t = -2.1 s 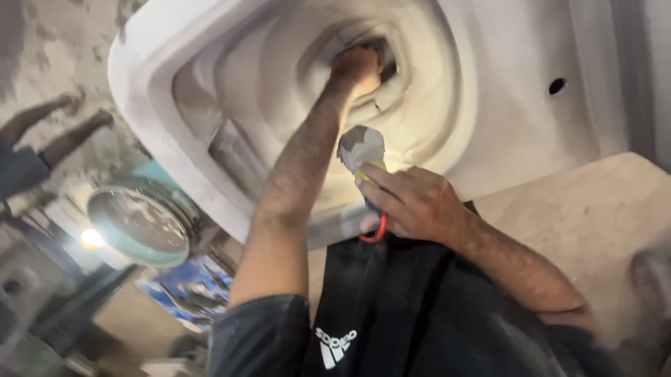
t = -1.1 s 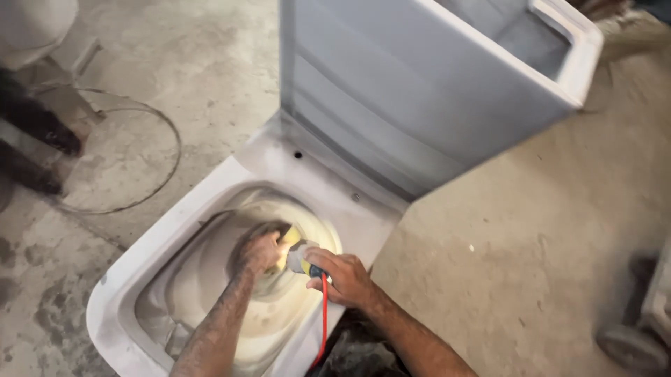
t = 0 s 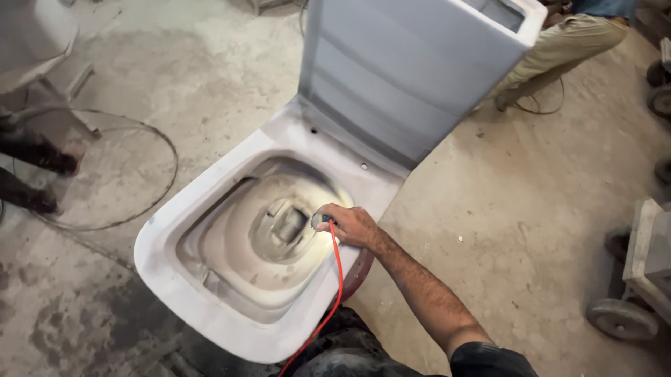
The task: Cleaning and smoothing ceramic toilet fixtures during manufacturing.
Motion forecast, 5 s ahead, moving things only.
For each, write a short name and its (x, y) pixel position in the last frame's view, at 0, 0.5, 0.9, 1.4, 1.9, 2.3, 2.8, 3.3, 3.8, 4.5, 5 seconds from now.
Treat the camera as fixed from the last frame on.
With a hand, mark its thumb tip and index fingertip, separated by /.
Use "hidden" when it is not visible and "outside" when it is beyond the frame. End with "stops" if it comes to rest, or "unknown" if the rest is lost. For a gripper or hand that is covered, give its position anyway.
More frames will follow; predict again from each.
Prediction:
yellow sponge: (199, 260) (231, 244) (257, 231) (286, 208) (275, 198) (263, 187) (276, 219) hidden hidden (285, 206) (301, 219)
handheld work lamp with red cord: (322, 222) (320, 213) (308, 236) (302, 218) (305, 218) (306, 214) (303, 213) (304, 218) (306, 202) (317, 186) (316, 189)
right hand: (317, 231)/(319, 215) (316, 224)/(317, 206) (317, 258)/(307, 234) (312, 250)/(304, 224) (314, 248)/(304, 222) (315, 246)/(306, 220) (312, 238)/(308, 213) (314, 238)/(308, 216) (320, 227)/(315, 205) (336, 213)/(334, 187) (338, 211)/(334, 186)

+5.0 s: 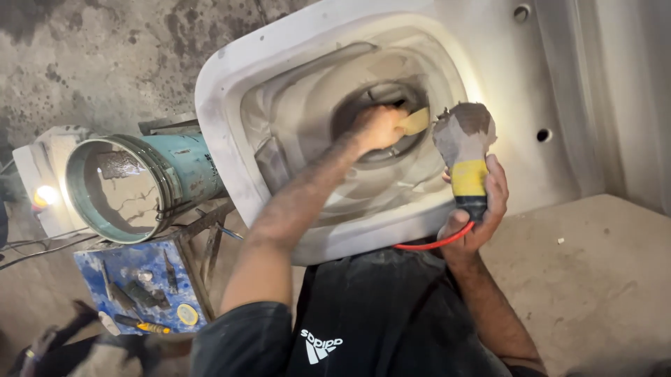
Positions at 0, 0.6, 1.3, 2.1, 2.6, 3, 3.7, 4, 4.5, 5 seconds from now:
yellow sponge: (413, 121) (153, 114) hidden (364, 120) (370, 100) (384, 105) (406, 113) (401, 94) (399, 108) (400, 109)
handheld work lamp with red cord: (467, 157) (440, 181) hidden (382, 188) (395, 171) (391, 176) (392, 170) (389, 167) (400, 167) (405, 167)
left hand: (403, 132)/(405, 120) (156, 133)/(144, 105) (155, 217)/(148, 214) (346, 137)/(362, 121) (357, 127)/(357, 112) (375, 128)/(372, 125) (396, 121)/(398, 118) (393, 117)/(400, 105) (382, 115)/(387, 103) (385, 122)/(384, 112)
right hand: (458, 219)/(493, 178) (443, 202)/(464, 174) unknown

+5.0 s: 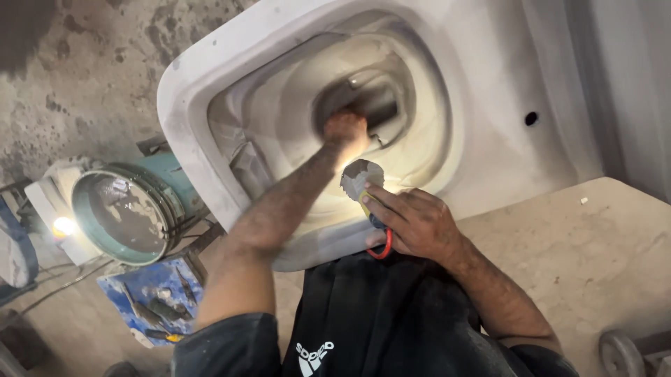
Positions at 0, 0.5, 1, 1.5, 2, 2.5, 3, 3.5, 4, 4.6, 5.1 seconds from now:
yellow sponge: (362, 120) (365, 118) (367, 116) (400, 108) (382, 100) (343, 122) (371, 118) (382, 143) (247, 145) (173, 250) hidden
handheld work lamp with red cord: (366, 188) (365, 191) (366, 198) (368, 195) (368, 194) (371, 198) (370, 195) (413, 154) (398, 151) (444, 131) hidden
small round yellow-rimmed mirror: (206, 341) (206, 341) (206, 341) (206, 341) (206, 341) (206, 341) (206, 341) (206, 341) (206, 341) (234, 332) (251, 326)
left hand: (360, 130)/(356, 119) (365, 116)/(363, 117) (351, 108)/(352, 107) (385, 126)/(393, 98) (365, 129)/(378, 109) (361, 135)/(359, 127) (342, 138)/(347, 120) (377, 158)/(382, 141) (255, 189)/(238, 162) (170, 269)/(174, 269) (255, 343)/(233, 335)
right hand: (365, 244)/(367, 198) (364, 248)/(366, 203) (368, 252)/(367, 210) (370, 250)/(370, 208) (369, 248)/(371, 207) (365, 244)/(367, 203) (370, 245)/(369, 204) (423, 204)/(439, 157) (408, 182)/(418, 146) (478, 158)/(466, 137) (475, 123)/(463, 113)

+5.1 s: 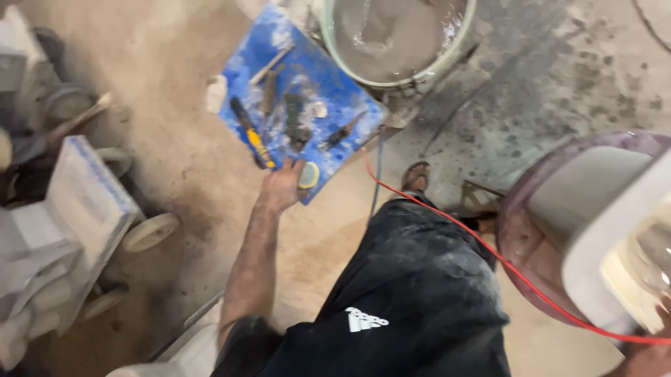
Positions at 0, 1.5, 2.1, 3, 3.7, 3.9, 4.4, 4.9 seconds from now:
small round yellow-rimmed mirror: (307, 175) outside (625, 279) (634, 195) (621, 195) (652, 236) (661, 235) (632, 235)
left hand: (304, 191)/(299, 163) (660, 237)/(660, 236) (618, 276)/(619, 269) (623, 195)/(607, 191) (610, 183)/(605, 187) (642, 224)/(642, 223) (631, 215)/(652, 219) (619, 221)/(624, 225)
right hand: (670, 325)/(661, 306) (658, 373)/outside outside outside (638, 312)/outside (633, 300)/outside (627, 301)/outside (622, 300)/(664, 278)

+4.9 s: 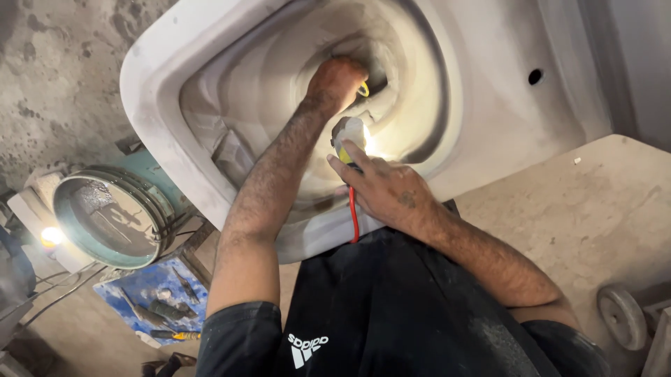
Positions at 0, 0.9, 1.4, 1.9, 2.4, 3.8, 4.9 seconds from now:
handheld work lamp with red cord: (348, 145) (349, 153) (371, 170) (412, 163) (229, 282) (307, 218) (307, 215)
small round yellow-rimmed mirror: (363, 88) (361, 92) (308, 154) (208, 289) (205, 323) stops
left hand: (352, 86)/(359, 82) (350, 88)/(360, 82) (303, 147)/(299, 126) (223, 297)/(213, 299) (230, 305)/(232, 261) (312, 244)/(287, 210) (315, 242)/(282, 211)
right hand: (342, 196)/(335, 157) (342, 199)/(340, 161) (377, 197)/(363, 165) (403, 211)/(408, 185) (284, 311)/(252, 323) (385, 87)/(381, 84) (384, 89)/(380, 89)

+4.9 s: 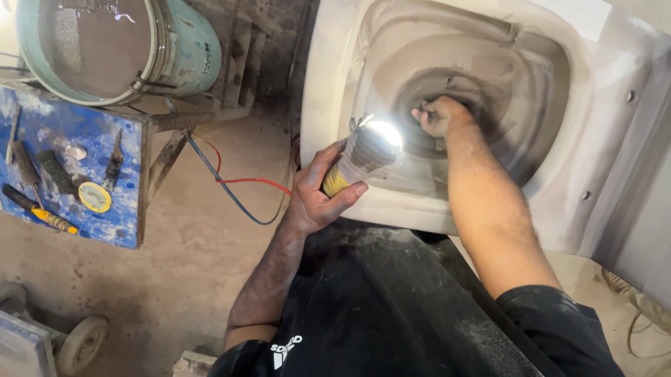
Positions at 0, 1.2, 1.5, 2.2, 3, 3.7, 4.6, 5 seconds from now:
yellow sponge: hidden hidden hidden hidden hidden hidden (350, 109) (419, 20)
handheld work lamp with red cord: (361, 159) (364, 161) (372, 167) (159, 214) (103, 234) (103, 234) hidden hidden
ceramic toilet with tank: (508, 120) (508, 120) (508, 120) (353, 196) (399, 157) (405, 92) (439, 114) (463, 111)
left hand: (362, 188)/(344, 140) (359, 194)/(345, 142) (361, 197)/(347, 145) (177, 231)/(148, 221) (68, 147)/(58, 142) (62, 78)/(21, 54) (314, 133)/(353, 93) (392, 53)/(413, 21)
right hand: (426, 104)/(422, 101) (430, 98)/(425, 99) (437, 92)/(430, 97) (280, 223)/(306, 194) (329, 240)/(343, 220) (409, 175)/(455, 176) (415, 198)/(481, 213) (418, 192)/(491, 209)

